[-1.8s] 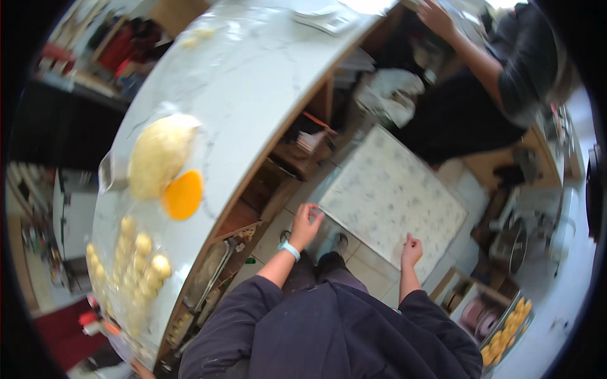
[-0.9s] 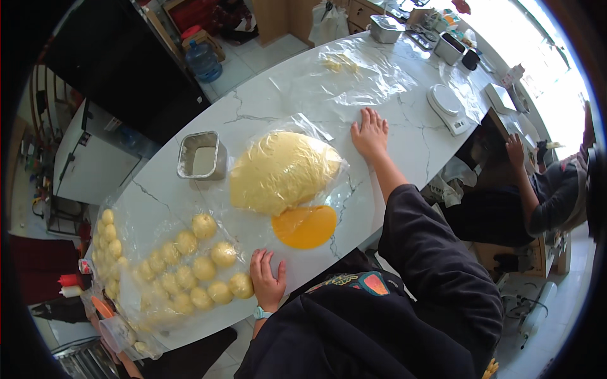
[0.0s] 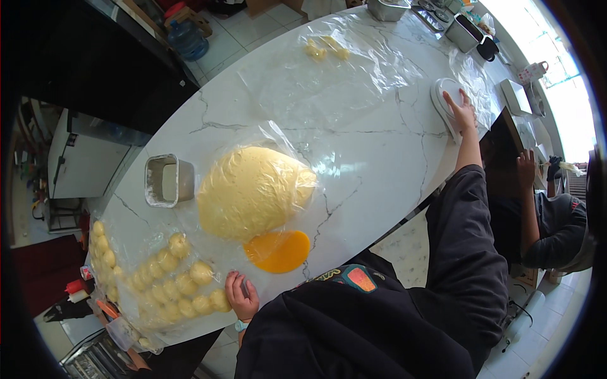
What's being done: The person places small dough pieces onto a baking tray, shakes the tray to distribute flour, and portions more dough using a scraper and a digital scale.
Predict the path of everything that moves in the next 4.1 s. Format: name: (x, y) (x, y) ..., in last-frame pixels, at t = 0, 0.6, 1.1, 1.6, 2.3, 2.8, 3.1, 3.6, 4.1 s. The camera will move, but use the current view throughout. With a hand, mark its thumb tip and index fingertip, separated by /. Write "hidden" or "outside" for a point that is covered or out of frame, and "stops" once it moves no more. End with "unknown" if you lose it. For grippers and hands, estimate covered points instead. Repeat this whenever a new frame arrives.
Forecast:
white digital kitchen scale: (451, 104) (376, 167) (372, 174) (375, 191) stops
orange dough scraper: (277, 250) (277, 250) (277, 250) (277, 250) (277, 250) (269, 259) (290, 275) (201, 230) (199, 229)
clear plastic dough wrap: (258, 186) (258, 186) (258, 186) (258, 186) (258, 186) (240, 197) (230, 195) (240, 186) (240, 186)
left hand: (247, 282)/(242, 277) (246, 288)/(242, 283) (247, 291)/(243, 286) (251, 291)/(245, 284) (229, 278)/(238, 272) (157, 235)/(171, 230) (185, 257)/(182, 242) (224, 259)/(206, 252) (241, 273)/(220, 264)
right hand: (444, 93)/(462, 89) (362, 176)/(392, 157) (395, 210)/(418, 183) (363, 226)/(398, 198) (389, 209)/(422, 191) (275, 297)/(263, 271) (292, 305)/(282, 277) (197, 251)/(187, 244) (201, 260)/(191, 250)

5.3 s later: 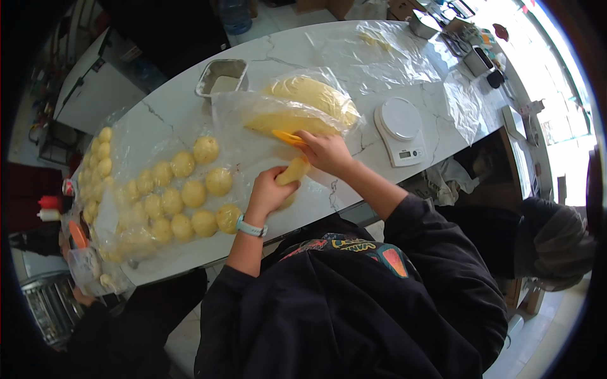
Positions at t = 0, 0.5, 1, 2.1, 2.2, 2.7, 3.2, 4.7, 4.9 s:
orange dough scraper: (290, 139) (447, 180) (352, 156) (429, 160) (406, 163) (359, 169) (460, 180) (473, 167) (436, 167)
long strip of dough: (293, 173) (370, 153) (370, 163) (395, 152) (394, 157) stops
small dough piece: hidden hidden hidden (352, 178) (334, 188) (312, 184) (406, 119) stops
left hand: (299, 184)/(289, 170) (372, 168)/(361, 143) (352, 188)/(343, 172) (367, 180)/(359, 169) (347, 190)/(342, 179) (314, 172)/(311, 169) (415, 132)/(409, 114) (357, 187)/(351, 182) (354, 186)/(348, 180)
right hand: (301, 151)/(297, 140) (444, 177)/(452, 173) (361, 165)/(358, 145) (429, 164)/(439, 153) (410, 168)/(419, 152) (359, 181)/(367, 167) (458, 183)/(465, 180) (472, 168)/(477, 167) (436, 172)/(444, 162)

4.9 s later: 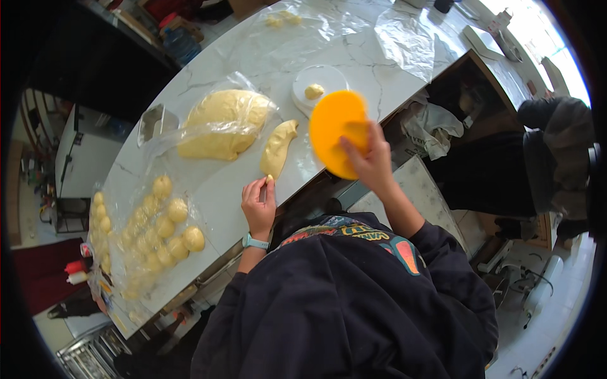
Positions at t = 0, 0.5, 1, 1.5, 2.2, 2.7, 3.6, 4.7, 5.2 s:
orange dough scraper: (340, 134) (245, 169) (368, 133) (417, 148) (425, 142) (418, 140) (418, 124) (235, 164) (380, 106)
small dough piece: (314, 92) (314, 92) (314, 92) (314, 92) (314, 92) (314, 92) (268, 77) stops
left hand: (272, 183)/(264, 179) (269, 190)/(263, 187) (279, 111)/(285, 98) (297, 119)/(293, 102) (284, 175)/(265, 175) (286, 162)/(272, 161) (271, 67)/(267, 61) (275, 182)/(260, 175) (300, 109)/(300, 98)
right hand: (343, 141)/(352, 124) (261, 180)/(258, 167) (370, 136)/(379, 126) (419, 149)/(426, 145) (426, 143)/(433, 139) (419, 141)/(426, 137) (421, 126)/(428, 124) (259, 173)/(251, 163) (379, 111)/(389, 104)

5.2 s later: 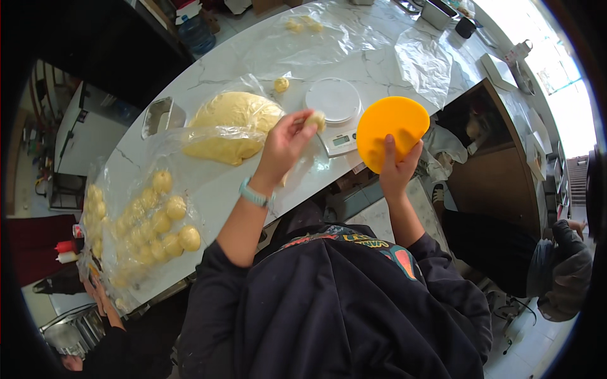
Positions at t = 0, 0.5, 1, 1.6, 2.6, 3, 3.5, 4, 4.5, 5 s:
orange dough scraper: (391, 134) (401, 144) (244, 168) (391, 152) (401, 96) (396, 90) (398, 88) (396, 91) (395, 95) (263, 153)
long strip of dough: (286, 151) (285, 154) (287, 142) hidden (282, 161) (282, 161) (282, 161) (282, 161) (282, 161) (275, 167)
small dough piece: (316, 121) (336, 101) (336, 101) (336, 101) (336, 101) (341, 98) (271, 77) (267, 71) stops
left hand: (310, 127)/(312, 115) (289, 177)/(275, 177) (277, 185)/(271, 180) (324, 101)/(323, 98) (327, 104)/(328, 97) (347, 97)/(348, 87) (271, 75)/(273, 79) (266, 70)/(271, 66) (258, 78)/(258, 70) (277, 177)/(262, 167)
right hand: (389, 138)/(400, 132) (398, 149)/(407, 141) (272, 180)/(260, 166) (390, 158)/(402, 151) (402, 94)/(412, 94) (399, 89)/(408, 88) (399, 86)/(408, 86) unknown

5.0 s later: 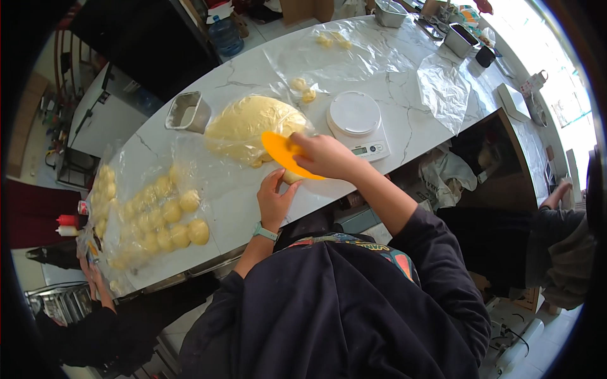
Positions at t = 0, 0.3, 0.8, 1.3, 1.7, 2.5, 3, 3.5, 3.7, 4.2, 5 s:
orange dough scraper: (287, 155) (273, 161) (389, 152) (434, 163) (440, 151) (410, 112) (405, 108) (408, 108) (409, 107) (408, 107) (310, 131)
long strip of dough: (293, 174) (308, 156) (314, 145) (314, 145) (308, 155) (302, 155) (298, 155) (298, 155) (298, 155) (298, 155) (300, 168)
small dough piece: hidden hidden (337, 161) (354, 108) (354, 108) (354, 105) (310, 90) (281, 82) (284, 78) (287, 75) (294, 71)
left hand: (297, 182)/(283, 170) (294, 189)/(284, 178) (331, 165)/(334, 157) (320, 145)/(316, 136) (301, 173)/(296, 160) (354, 116)/(353, 99) (265, 76)/(266, 73) (279, 74)/(274, 74) (285, 73)/(288, 73) (294, 67)/(293, 65) (301, 180)/(290, 171)
right hand: (299, 157)/(296, 143) (290, 181)/(289, 164) (390, 155)/(397, 150) (437, 164)/(443, 162) (443, 152)/(449, 150) (412, 110)/(420, 110) (409, 106)/(416, 107) (412, 108)/(418, 109) (411, 106)/(417, 107) (410, 107)/(417, 107) (318, 134)/(321, 122)

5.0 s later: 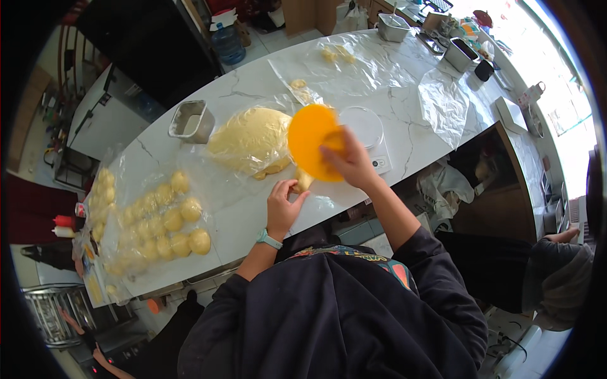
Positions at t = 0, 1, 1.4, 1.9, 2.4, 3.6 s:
orange dough scraper: (318, 143) (418, 162) (455, 190) (361, 163) (288, 179) (413, 128)
long strip of dough: (303, 179) (312, 169) (317, 163) (308, 179) (311, 167) (320, 171)
small dough piece: hidden (355, 129) (360, 122) (360, 122) (360, 122) (364, 119)
left hand: (306, 191)/(295, 182) (345, 132)/(348, 125) (321, 176)/(311, 163) (302, 197)/(297, 187) (301, 198)/(295, 193) (357, 127)/(370, 107)
right hand: (326, 147)/(329, 135) (416, 168)/(425, 164) (454, 192)/(459, 190) (363, 171)/(371, 162) (304, 190)/(304, 181) (414, 128)/(418, 131)

